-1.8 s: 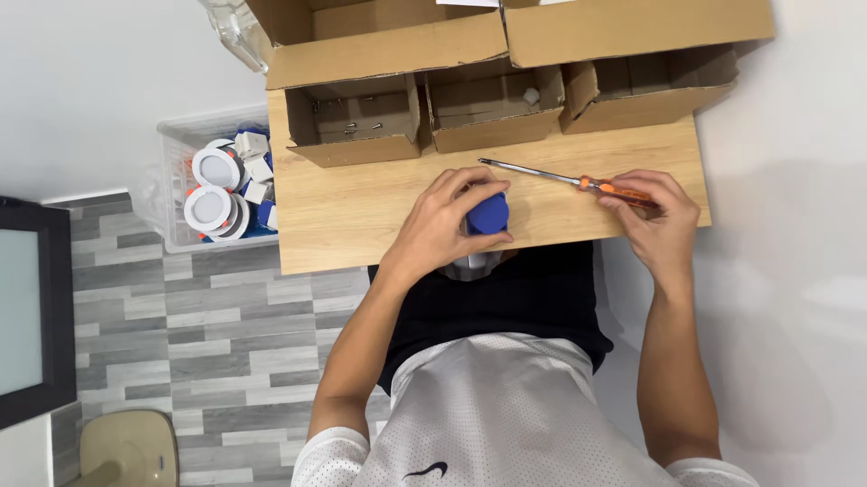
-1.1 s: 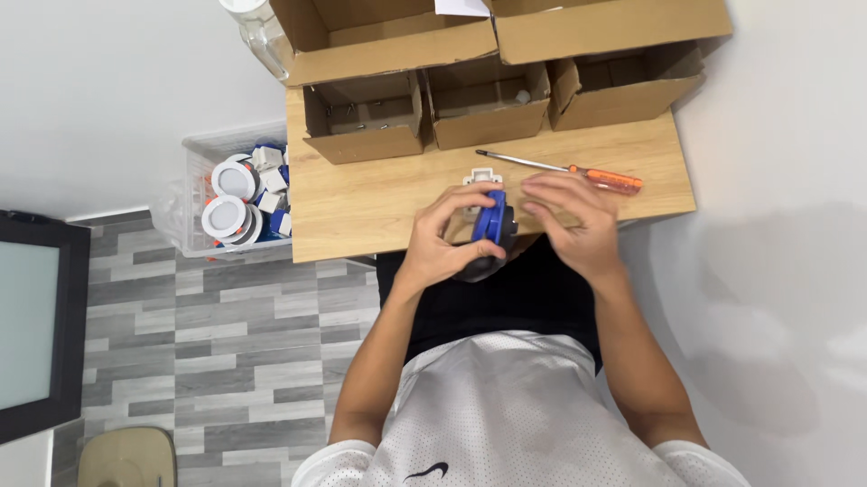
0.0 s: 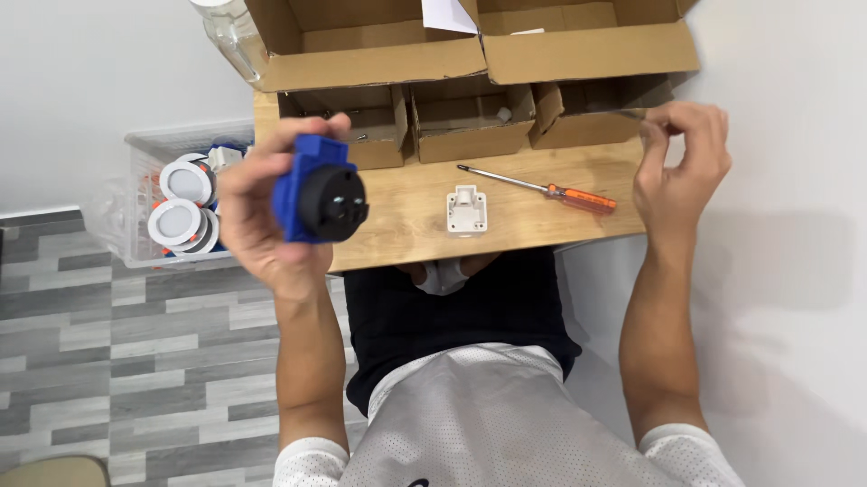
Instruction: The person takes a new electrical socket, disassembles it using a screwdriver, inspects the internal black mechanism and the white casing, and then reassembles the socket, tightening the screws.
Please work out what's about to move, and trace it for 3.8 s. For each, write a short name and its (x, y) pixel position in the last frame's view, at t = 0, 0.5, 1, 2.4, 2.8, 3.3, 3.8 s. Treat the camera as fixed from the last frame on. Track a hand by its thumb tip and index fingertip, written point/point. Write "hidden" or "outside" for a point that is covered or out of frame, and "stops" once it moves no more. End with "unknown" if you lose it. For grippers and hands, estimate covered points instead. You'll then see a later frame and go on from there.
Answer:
blue socket with flip lid and black mechanism: (318, 192) (190, 130) outside outside outside outside outside
orange-handled screwdriver: (542, 188) (542, 188) (540, 183) (502, 42) (509, 29) (490, 52) (495, 46)
left hand: (293, 253)/(288, 170) (5, 216)/outside outside outside outside outside outside
right hand: (661, 125)/(651, 129) (557, 158)/(557, 160) (524, 179)/(522, 173) (526, 9)/(471, 45) outside/(472, 37) (524, 40)/(457, 38) (537, 18)/(462, 39)

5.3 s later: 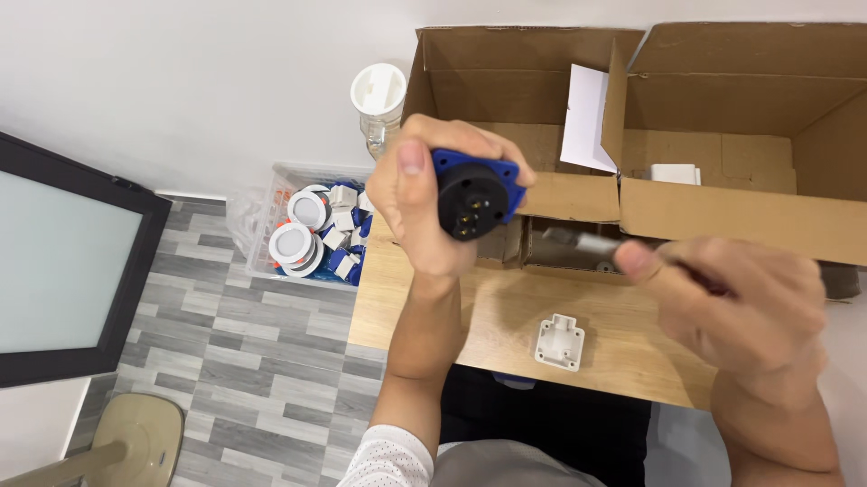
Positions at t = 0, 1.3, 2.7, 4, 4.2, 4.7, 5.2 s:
blue socket with flip lid and black mechanism: (474, 195) (511, 184) (665, 182) (663, 185) (663, 186) (662, 187) (661, 194)
orange-handled screwdriver: (657, 258) (612, 259) (800, 242) (846, 206) (849, 181) (850, 185) (721, 271)
left hand: (413, 152)/(486, 159) (472, 143)/(526, 152) (680, 243)/(704, 88) (651, 147)/(730, 133) (654, 149)/(732, 141) (639, 148)/(736, 145) (643, 156)/(722, 117)
right hand: (684, 244)/(624, 253) (593, 263)/(564, 232) (693, 232)/(752, 164) (789, 209)/(718, 157) (814, 171)/(734, 192) (818, 168)/(730, 215) (652, 254)/(687, 181)

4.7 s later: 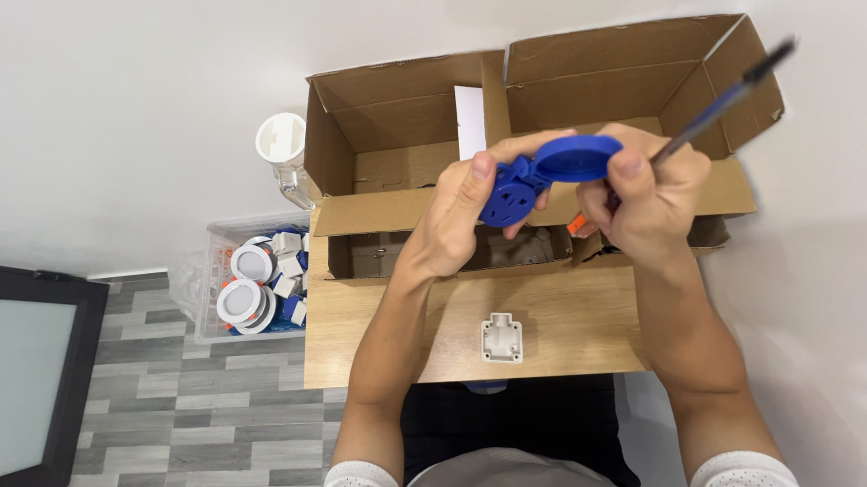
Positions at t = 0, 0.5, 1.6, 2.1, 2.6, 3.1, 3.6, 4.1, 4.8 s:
blue socket with flip lid and black mechanism: (520, 185) (513, 194) (493, 176) (513, 187) (515, 181) stops
orange-handled screwdriver: (658, 157) (581, 248) (602, 219) (614, 208) (621, 212) (623, 208) (629, 206) (643, 199) (633, 185)
left hand: (482, 158)/(565, 141) (471, 167)/(546, 120) (518, 202)/(506, 105) (510, 199)/(526, 137) (514, 205)/(518, 143) (519, 212)/(513, 147) (515, 202)/(511, 133) (540, 225)/(517, 130) (529, 211)/(520, 147)
right hand: (629, 148)/(587, 197) (525, 245)/(537, 177) (534, 211)/(547, 160) (552, 185)/(558, 147) (563, 189)/(563, 154) (560, 188)/(575, 147) (558, 194)/(572, 151) (569, 181)/(578, 149) (561, 186)/(564, 134)

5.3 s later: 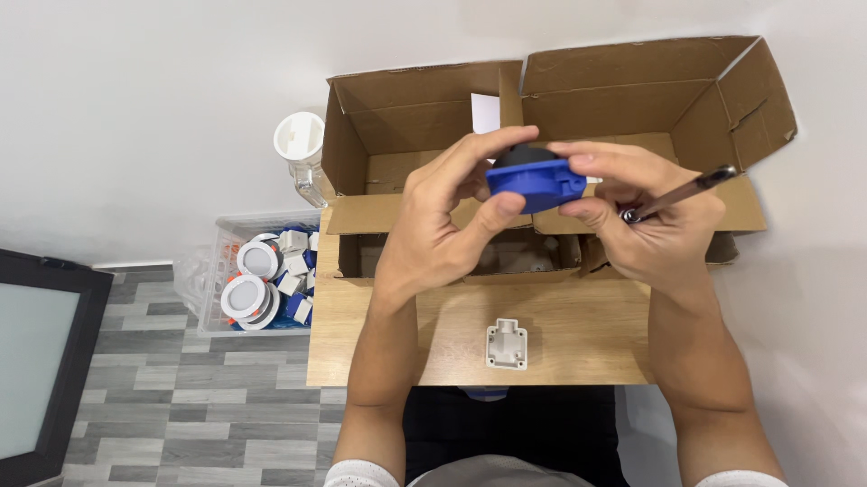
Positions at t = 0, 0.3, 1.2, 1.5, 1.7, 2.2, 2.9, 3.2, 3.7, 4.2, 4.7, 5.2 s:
blue socket with flip lid and black mechanism: (534, 179) (528, 173) (404, 131) (388, 156) (388, 161) (388, 173) (387, 193) stops
white socket casing: (507, 345) (507, 345) (507, 345) (507, 345) (496, 348) (485, 315) (592, 215) (589, 210) (572, 192) (564, 199) (569, 207) (560, 172)
orange-handled screwdriver: (648, 208) (648, 209) (527, 317) (517, 321) (520, 320) (521, 299) (677, 272) (683, 277) (671, 272) (665, 275) (660, 296) (661, 256)
left hand: (519, 196)/(530, 137) (531, 204)/(528, 136) (427, 152)/(403, 100) (387, 156)/(387, 125) (400, 145)/(392, 125) (418, 134)/(411, 119) (567, 245)/(580, 144) (562, 252)/(572, 141) (560, 262)/(547, 134) (552, 287)/(537, 152) (538, 294)/(541, 131) (541, 234)/(535, 127)
right hand: (567, 199)/(577, 163) (566, 188)/(580, 165) (495, 344)/(505, 325) (508, 365)/(486, 331) (515, 383)/(498, 324) (518, 336)/(464, 293) (575, 260)/(642, 170) (577, 257)/(633, 186) (573, 234)/(620, 175) (566, 237)/(613, 181) (566, 246)/(631, 222) (562, 234)/(624, 153)

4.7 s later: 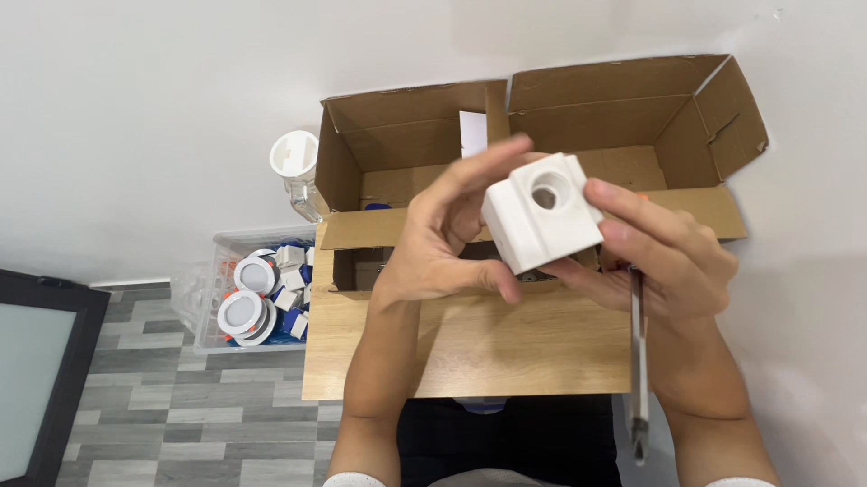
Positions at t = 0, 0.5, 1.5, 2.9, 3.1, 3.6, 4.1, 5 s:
white socket casing: (542, 214) (535, 180) (520, 146) (526, 139) stops
orange-handled screwdriver: (637, 298) (636, 260) (599, 178) (608, 174) (611, 176) (621, 192) (616, 192) (634, 180)
left hand: (519, 298)/(518, 144) (521, 240)/(513, 141) (524, 174)/(518, 126) (507, 164)/(512, 120) (519, 172)/(508, 115) (503, 166)/(484, 93) (513, 179)/(483, 106) (479, 179)/(500, 166)
right hand: (548, 252)/(606, 228) (544, 241)/(598, 164) (529, 183)/(557, 117) (535, 164)/(569, 120) (549, 163)/(571, 125) (552, 168)/(569, 149) (562, 159)/(571, 153) (563, 172)/(580, 117)

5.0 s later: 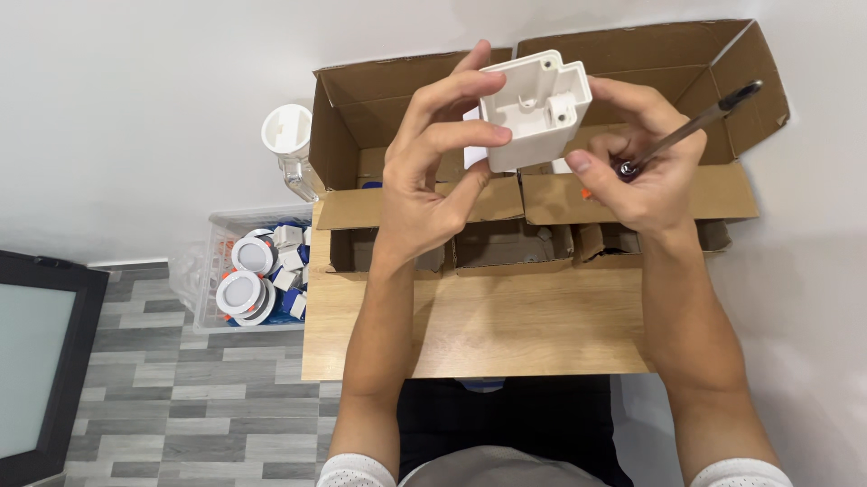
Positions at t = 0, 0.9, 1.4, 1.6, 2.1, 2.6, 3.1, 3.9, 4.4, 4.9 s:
white socket casing: (534, 110) (561, 132) (560, 150) (531, 160) stops
orange-handled screwdriver: (648, 156) (644, 145) (611, 141) (613, 140) (599, 248) (557, 316) (572, 316) (560, 314) (564, 318) (567, 322)
assembled white and blue socket: hidden hidden hidden hidden hidden hidden hidden hidden (266, 290) (354, 349)
left hand: (482, 155)/(505, 140) (544, 150)/(533, 91) (529, 131)/(536, 97) (510, 132)/(524, 97) (285, 264)/(287, 245) (256, 318)/(251, 310) (311, 310)/(290, 295) (333, 289)/(318, 276) (263, 298)/(252, 289) (373, 376)/(338, 324)
right hand: (571, 148)/(591, 87) (591, 145)/(587, 104) (581, 137)/(607, 162) (590, 138)/(579, 153) (588, 247)/(582, 240) (555, 309)/(535, 297) (566, 301)/(555, 296) (554, 308)/(552, 301) (560, 313)/(556, 307) (502, 361)/(502, 345)

